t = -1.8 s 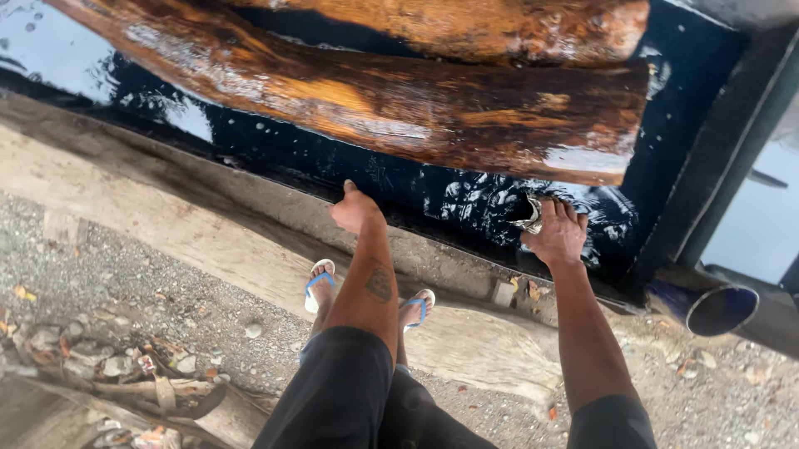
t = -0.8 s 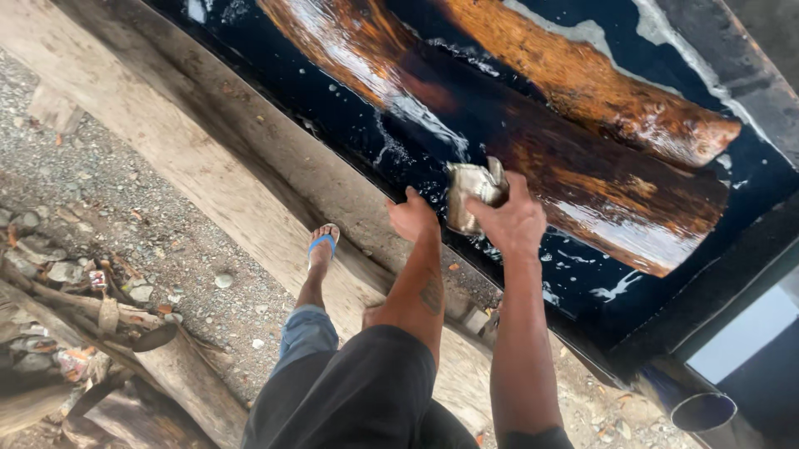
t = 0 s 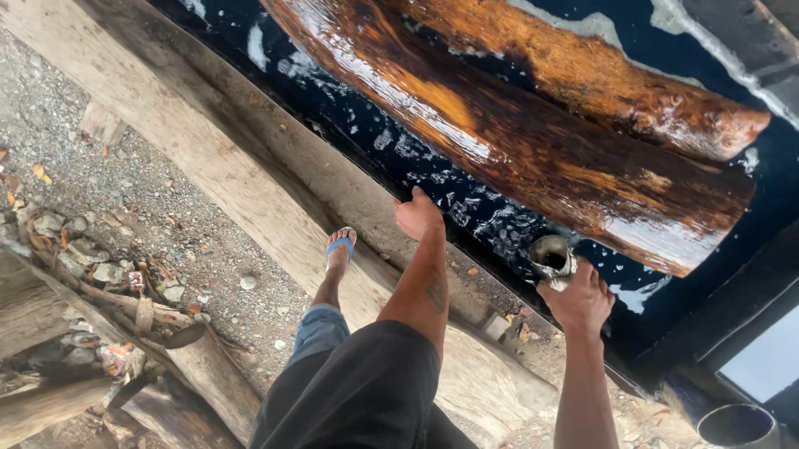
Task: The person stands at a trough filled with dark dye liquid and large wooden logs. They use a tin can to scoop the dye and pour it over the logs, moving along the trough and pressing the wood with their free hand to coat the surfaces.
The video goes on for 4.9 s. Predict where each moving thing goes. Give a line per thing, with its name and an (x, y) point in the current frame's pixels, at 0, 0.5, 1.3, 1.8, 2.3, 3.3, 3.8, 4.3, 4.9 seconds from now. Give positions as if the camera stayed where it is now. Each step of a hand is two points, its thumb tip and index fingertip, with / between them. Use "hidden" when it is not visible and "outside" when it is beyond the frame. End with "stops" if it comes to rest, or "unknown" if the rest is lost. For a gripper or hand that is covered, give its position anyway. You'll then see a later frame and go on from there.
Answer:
dented silver tin can: (553, 261) (545, 244) (739, 273) outside outside (617, 288) (527, 230) (579, 280) (687, 298)
left hand: (412, 177)/(393, 187) (416, 180)/(400, 194) (416, 187)/(398, 205) (416, 188)/(399, 205) (417, 187)/(401, 204) (394, 172)/(377, 173) (272, 56)/(271, 86) (279, 68)/(278, 101) (287, 74)/(281, 102)
right hand: (537, 287)/(579, 256) (531, 266)/(568, 239) (734, 285)/(795, 281) (786, 253)/outside (780, 232)/outside (592, 317)/(654, 290) (518, 255)/(550, 226) (569, 290)/(613, 294) (687, 297)/(751, 316)

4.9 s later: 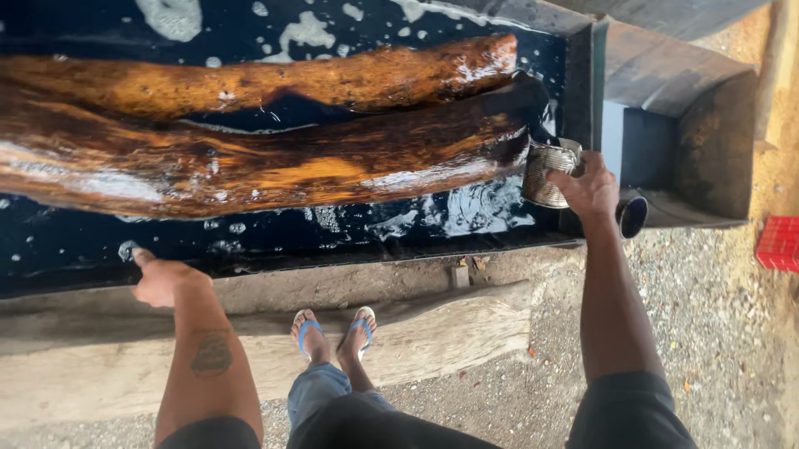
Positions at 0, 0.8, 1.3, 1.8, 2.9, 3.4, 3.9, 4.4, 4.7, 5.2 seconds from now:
dented silver tin can: (551, 173) (429, 108) (350, 116) (466, 218) (457, 211) (453, 189) (274, 169) (29, 110) (47, 168) (5, 234)
left hand: (135, 251)/(146, 277) (135, 248)/(142, 278) (139, 248)/(141, 283) (141, 251)/(147, 275) (136, 248)/(140, 280) (147, 241)/(152, 276) (101, 359)/(96, 326) outside outside outside
right hand: (551, 174)/(585, 157) (426, 117)/(447, 68) (362, 141)/(366, 79) (479, 244)/(481, 196) (455, 233)/(479, 196) (453, 210)/(479, 168) (277, 194)/(293, 133) (20, 130)/(27, 54) (67, 206)/(54, 123) (40, 263)/(6, 197)

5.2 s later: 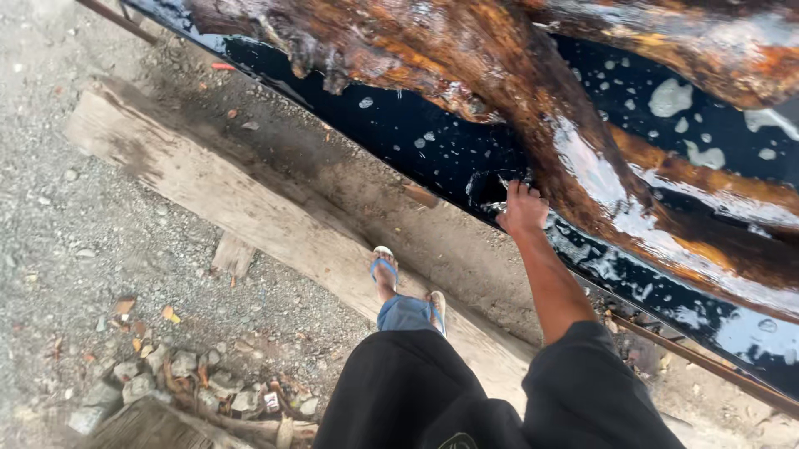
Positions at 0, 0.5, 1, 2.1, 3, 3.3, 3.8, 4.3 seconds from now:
dented silver tin can: (492, 192) (497, 162) (534, 125) (451, 109) (433, 131) (441, 87) outside outside
left hand: (291, 411)/(294, 419) (243, 382)/(241, 386) (231, 297)/(230, 298) (145, 262)/(151, 265) (180, 332)/(180, 336) (177, 287)/(183, 294) (103, 217)/(118, 227) (96, 226)/(116, 236)
right hand: (493, 217)/(513, 175) (483, 184)/(522, 151) (520, 128)/(564, 93) (442, 139)/(469, 102) (420, 141)/(451, 100) (431, 102)/(465, 57) outside outside

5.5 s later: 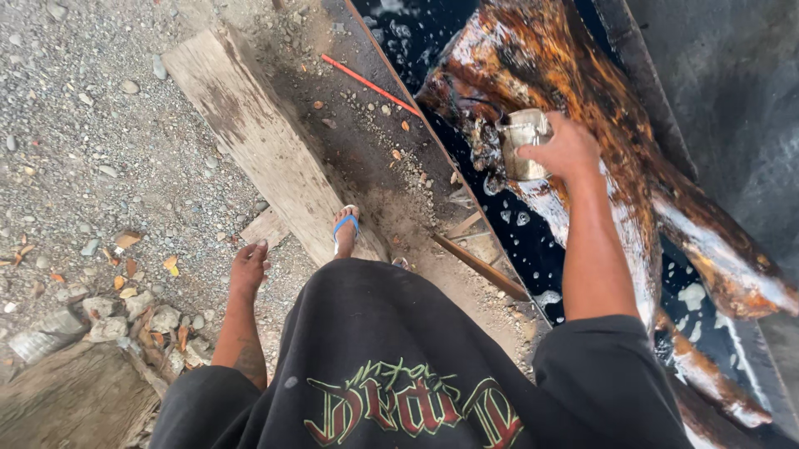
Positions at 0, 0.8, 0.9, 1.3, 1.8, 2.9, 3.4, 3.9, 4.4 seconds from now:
dented silver tin can: (526, 145) (559, 266) (549, 265) (531, 246) (547, 237) (676, 197) (714, 234) (792, 299) (632, 306)
left hand: (270, 229)/(263, 234) (302, 270)/(300, 276) (291, 245)/(288, 245) (281, 181)/(275, 177) (507, 111)/(512, 87) (571, 178)/(629, 128) (567, 181)/(621, 132) stops
right hand: (516, 153)/(546, 116) (544, 283)/(578, 267) (537, 283)/(569, 268) (520, 262)/(544, 240) (535, 250)/(568, 238) (671, 203)/(711, 175) (701, 239)/(741, 218) (760, 302)/outside (623, 316)/(660, 314)

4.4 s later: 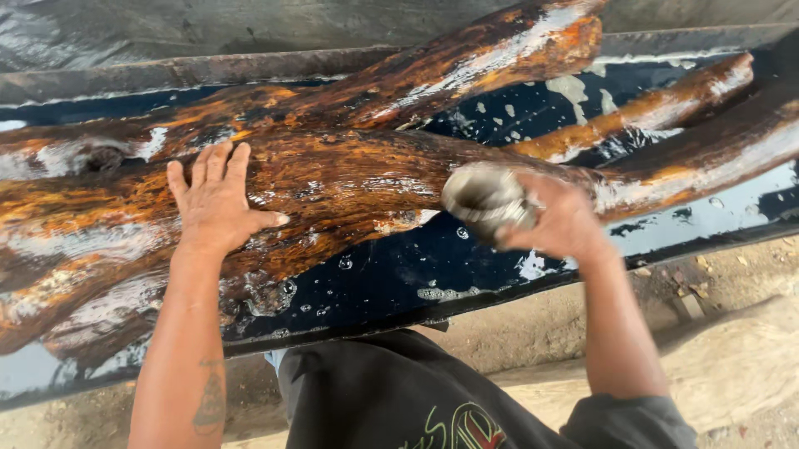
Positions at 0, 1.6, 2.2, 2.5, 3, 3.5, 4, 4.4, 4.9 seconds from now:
dented silver tin can: (489, 203) (597, 79) (631, 18) (571, 32) (482, 53) (473, 257) (444, 260) (437, 229) (378, 168)
right hand: (496, 225)/(517, 171) (585, 91)/(628, 41) (614, 39)/outside unknown

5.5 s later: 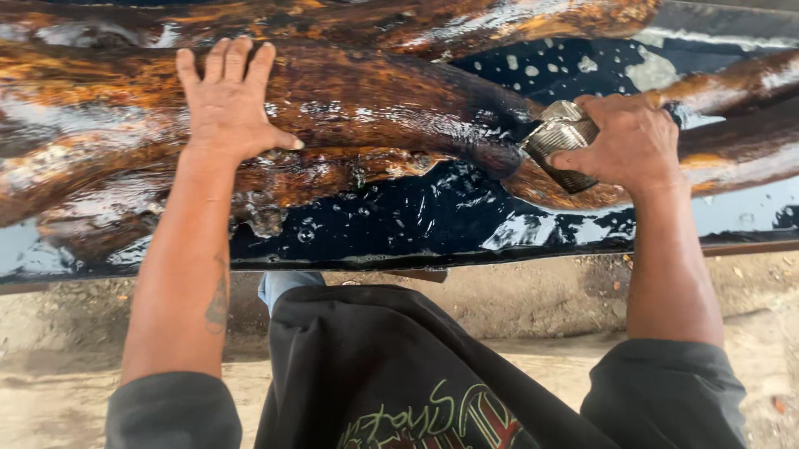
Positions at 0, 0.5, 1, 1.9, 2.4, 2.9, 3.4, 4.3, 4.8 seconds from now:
dented silver tin can: (564, 146) (609, 189) (453, 218) (513, 204) (643, 203) (471, 210) (402, 208) (411, 30) (291, 1)
left hand: (301, 149)/(266, 45) (298, 150)/(266, 45) (298, 149)/(264, 44) (298, 150)/(268, 47) (301, 148)/(266, 49) (301, 148)/(265, 45) (291, 147)/(265, 57) (78, 168)/(27, 82) (81, 164)/(22, 77)
right hand: (554, 163)/(584, 103) (588, 208)/(625, 164) (469, 239)/(466, 195) (507, 214)/(546, 177) (620, 215)/(662, 182) (482, 235)/(489, 188) (418, 230)/(414, 181) (408, 53)/outside (297, 27)/outside

